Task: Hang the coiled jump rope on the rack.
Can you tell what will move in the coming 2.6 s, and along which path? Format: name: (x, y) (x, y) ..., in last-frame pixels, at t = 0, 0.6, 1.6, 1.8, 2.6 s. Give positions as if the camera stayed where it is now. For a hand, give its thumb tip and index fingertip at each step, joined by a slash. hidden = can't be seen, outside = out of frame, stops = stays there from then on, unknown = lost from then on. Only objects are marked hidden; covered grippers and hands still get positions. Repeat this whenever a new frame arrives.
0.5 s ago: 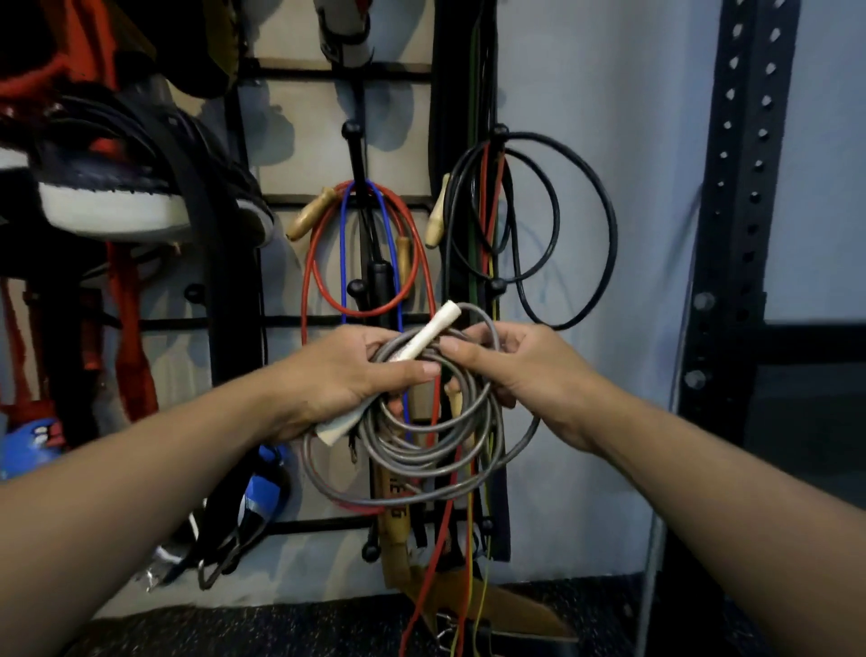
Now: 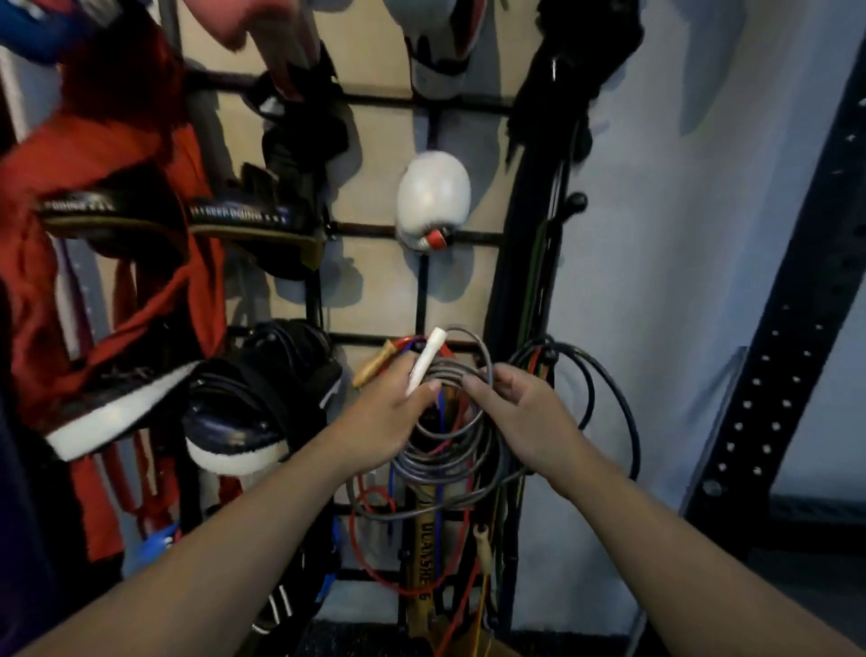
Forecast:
coiled gray jump rope with white handles: (438, 423) (421, 341) (420, 359) stops
left hand: (440, 372)/(442, 363) (411, 295)/(413, 294) (410, 338)/(414, 332) (411, 341)/(413, 337) (407, 357)/(414, 337)
right hand: (465, 367)/(455, 374) (438, 284)/(437, 300) (430, 332)/(433, 336) (429, 337)/(433, 342) (431, 351)/(426, 328)

